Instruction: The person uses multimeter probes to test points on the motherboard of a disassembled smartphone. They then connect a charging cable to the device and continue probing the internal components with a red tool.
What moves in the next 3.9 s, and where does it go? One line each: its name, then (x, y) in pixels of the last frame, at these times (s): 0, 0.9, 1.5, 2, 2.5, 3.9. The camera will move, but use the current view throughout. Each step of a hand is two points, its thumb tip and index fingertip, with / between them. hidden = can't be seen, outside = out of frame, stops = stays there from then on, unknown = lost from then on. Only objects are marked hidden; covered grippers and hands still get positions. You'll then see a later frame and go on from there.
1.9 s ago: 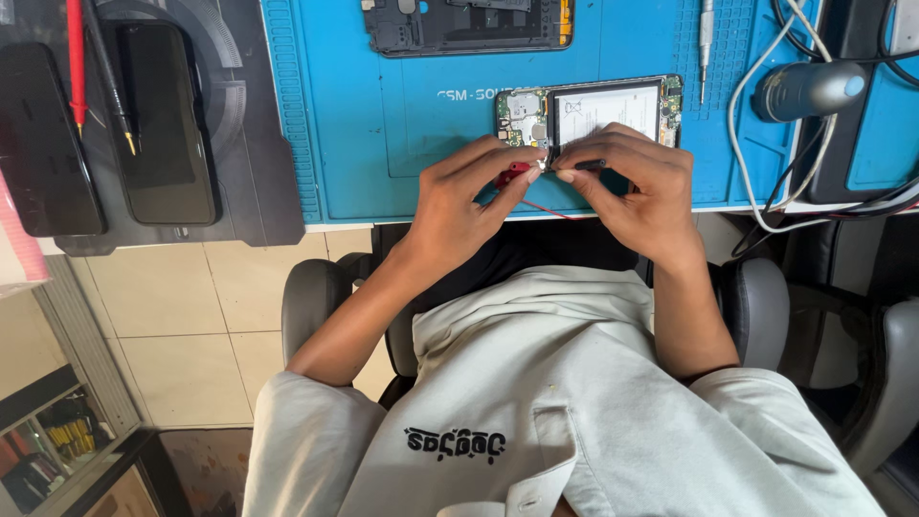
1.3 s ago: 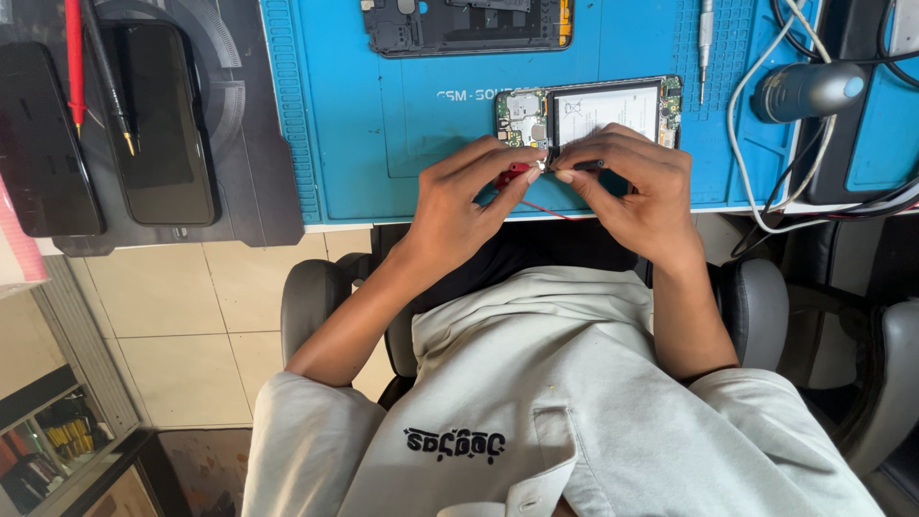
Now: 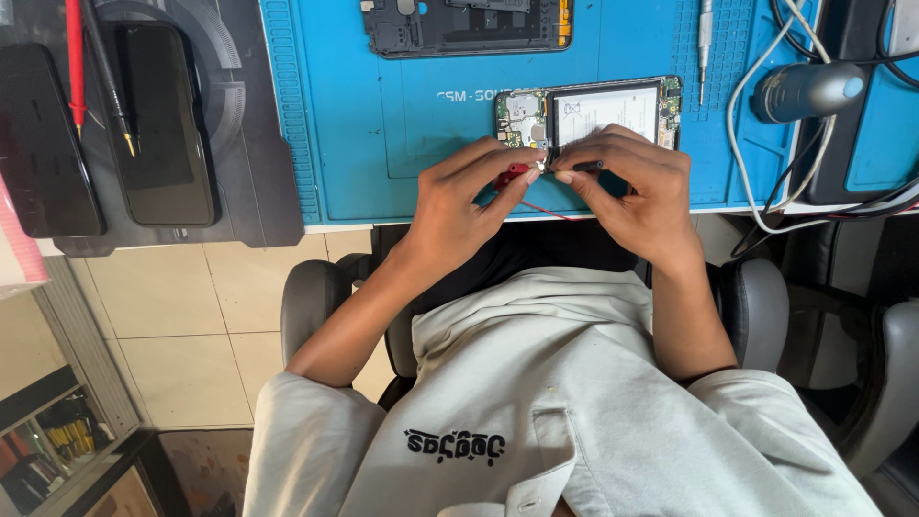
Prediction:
red multimeter probe: (75, 65) (75, 65) hidden hidden hidden (521, 135)
black multimeter probe: (109, 79) (109, 79) hidden hidden hidden (649, 127)
red alligator clip with thin wire: (514, 172) (521, 229) (539, 231) stops
black alligator clip lead: (579, 167) (656, 285) hidden hidden hidden hidden
left hand: (531, 175)/(537, 150) (530, 223)/(523, 209) unknown
right hand: (558, 174)/(565, 162) (639, 303)/(641, 283) (624, 395)/(601, 357) (614, 429)/(604, 426) (650, 312)/(640, 294) (586, 161)/(604, 149)

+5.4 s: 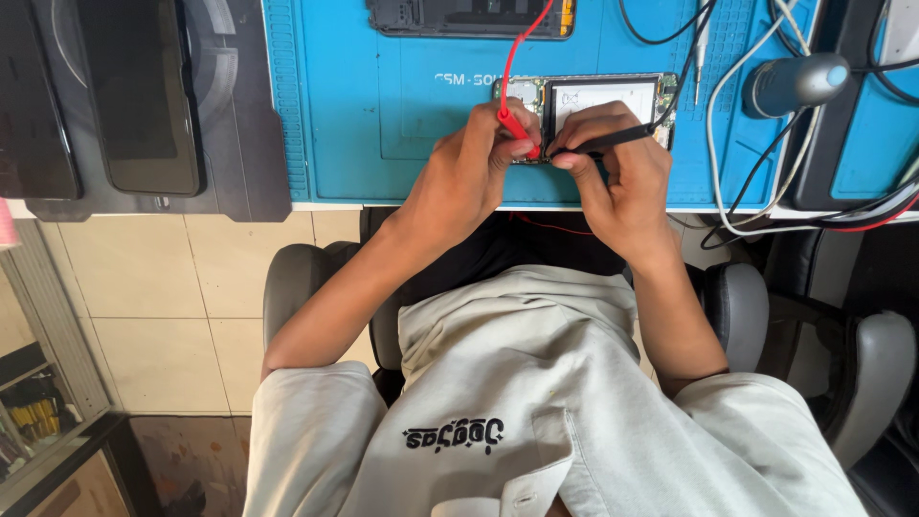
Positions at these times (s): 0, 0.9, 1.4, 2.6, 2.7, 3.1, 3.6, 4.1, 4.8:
opened smartphone with exposed battery: (586, 115) (586, 115) (586, 115) (572, 145) (574, 142) (569, 138) (568, 134) (573, 142) (571, 144)
red multimeter probe: (518, 132) (529, 145) (517, 144) (20, 3) stops
black multimeter probe: (610, 139) (613, 123) (571, 118) (48, 51) stops
left hand: (517, 138)/(512, 121) (527, 149)/(526, 137) (520, 148)/(513, 121) (435, 165)/(405, 97) (502, 213)/(494, 111) (518, 196)/(515, 101) (534, 198)/(520, 169) (519, 209)/(539, 190) (522, 210)/(536, 194)
right hand: (558, 149)/(573, 139) (564, 145)/(576, 132) (552, 147)/(570, 83) (536, 192)/(547, 108) (535, 189)/(547, 104) (545, 186)/(537, 134) (550, 175)/(529, 155) (548, 171)/(525, 158) (554, 173)/(549, 165)

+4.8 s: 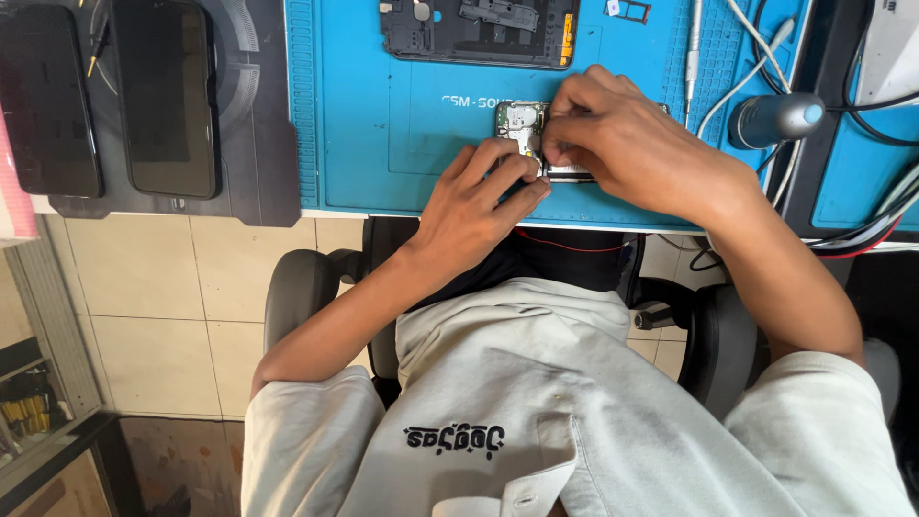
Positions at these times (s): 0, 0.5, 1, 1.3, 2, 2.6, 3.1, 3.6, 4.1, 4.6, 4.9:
opened smartphone with exposed battery: (577, 141) (578, 141) (580, 138) (579, 139) (599, 126) (578, 105) (547, 92) (552, 85) (563, 98) (567, 103) (567, 107)
left hand: (529, 203)/(542, 187) (532, 200)/(542, 183) (542, 133)/(529, 81) (542, 171)/(523, 83) (555, 171)/(537, 40) (528, 73)/(538, 8) (504, 63)/(514, 5) (537, 77)/(522, 9) (555, 103)/(539, 38) (554, 109)/(540, 45) (555, 113)/(536, 49)
right hand: (560, 168)/(555, 159) (635, 150)/(621, 140) (589, 207)/(586, 184) (660, 76)/(666, 74) (701, 33)/(724, 28) (702, 34)/(701, 54) (690, 70)/(692, 51) (609, 87)/(659, 12) (579, 96)/(618, 33) (580, 97)/(618, 45) (577, 99)/(614, 56)

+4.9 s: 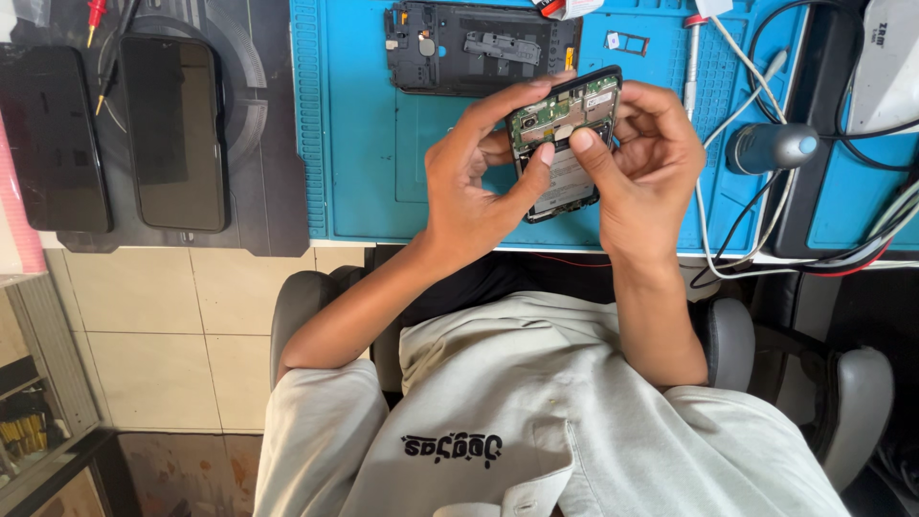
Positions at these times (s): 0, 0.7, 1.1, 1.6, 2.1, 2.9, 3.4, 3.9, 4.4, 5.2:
opened smartphone with exposed battery: (564, 145) (565, 151) (570, 153) (566, 147) (554, 141) (502, 118) (494, 124) (478, 113) (478, 117) (462, 126)
left hand: (553, 151)/(535, 93) (559, 155)/(537, 101) (555, 157)/(546, 110) (547, 148)/(533, 88) (542, 138)/(519, 68) (498, 99)/(502, 77) (479, 94)/(486, 75) (443, 87)/(454, 69) (452, 102)/(459, 93) (455, 110)/(447, 97)
right hand: (574, 135)/(610, 95) (578, 145)/(612, 101) (586, 148)/(618, 112) (577, 136)/(601, 98) (567, 123)/(589, 86) (531, 156)/(533, 127) (575, 150)/(548, 119) (575, 176)/(557, 127) (571, 171)/(564, 131) (550, 190)/(556, 151)

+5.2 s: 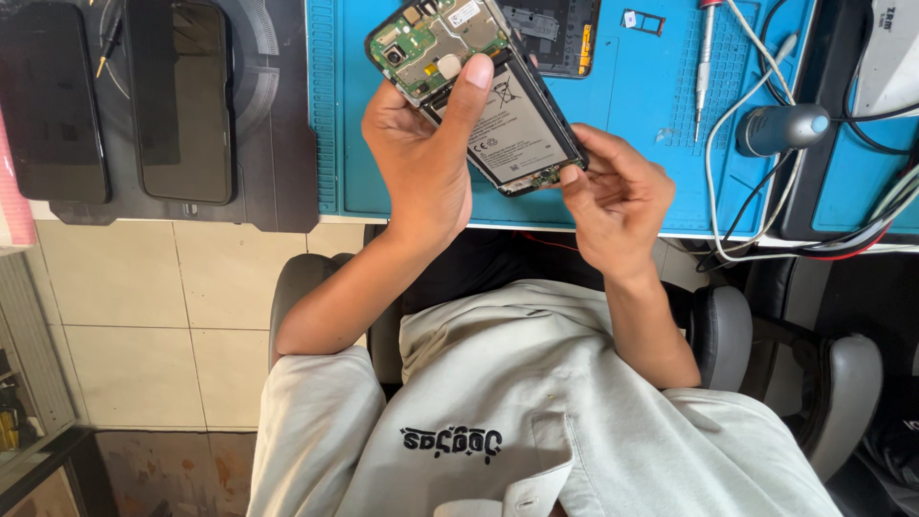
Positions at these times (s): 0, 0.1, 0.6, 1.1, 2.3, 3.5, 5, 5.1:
opened smartphone with exposed battery: (481, 95) (481, 95) (507, 111) (640, 187) (656, 173) (667, 125) (639, 120) (644, 125)
pale green charging cable: (712, 198) (712, 198) (712, 198) (712, 198) (720, 248) (804, 260) (817, 323) (815, 306)
left hand: (478, 74)/(469, 61) (480, 73)/(473, 57) (519, 71)/(518, 48) (686, 170)/(687, 153) (658, 122)/(673, 110) (666, 158)/(681, 66) (650, 184)/(614, 31) (657, 195)/(629, 43)
right hand: (566, 165)/(574, 125) (565, 167)/(574, 128) (568, 197)/(577, 151) (656, 265)/(673, 237) (722, 259)/(741, 256) (802, 273)/(803, 247) (710, 321)/(724, 307) (728, 315)/(741, 303)

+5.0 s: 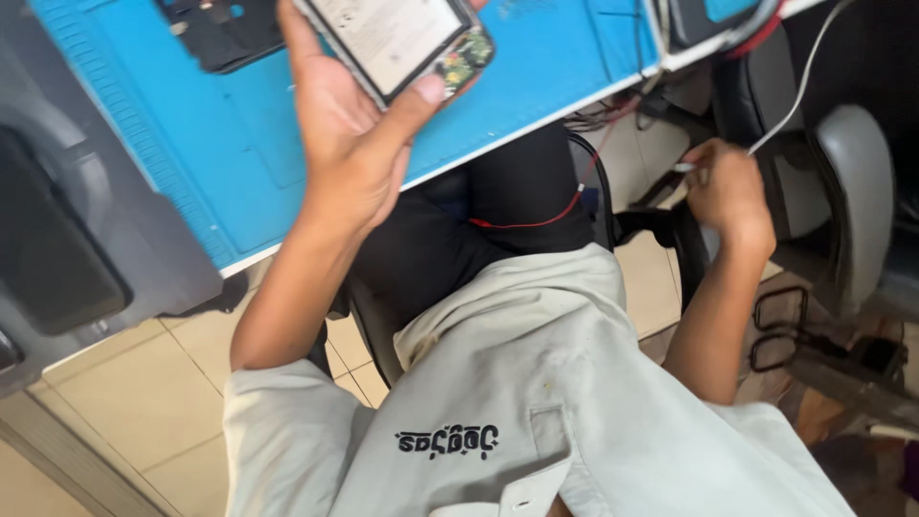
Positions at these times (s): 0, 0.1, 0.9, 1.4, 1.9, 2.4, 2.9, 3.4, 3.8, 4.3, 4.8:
opened smartphone with exposed battery: (395, 29) (400, 31) (419, 40) (412, 45) (391, 40) (358, 27) outside outside outside outside outside
pale green charging cable: (787, 118) (780, 101) (710, 73) (685, 114) (710, 143) (794, 177) (606, 129) (558, 124) (577, 95) (574, 113) (563, 118)
left hand: (442, 87)/outside (453, 94)/outside (473, 109)/outside (464, 108)/outside (446, 107)/outside (441, 106)/outside (398, 67)/outside (360, 36)/outside (396, 38)/outside stops
right hand: (680, 175)/(687, 154) (699, 158)/(706, 140) (689, 92)/(695, 74) (657, 173)/(656, 175) (710, 250)/(716, 249) (742, 243)/(742, 249) (484, 124)/(533, 111) (387, 75)/(435, 79) (397, 76)/(462, 47) (416, 97)/(474, 65) (400, 82)/(459, 63)

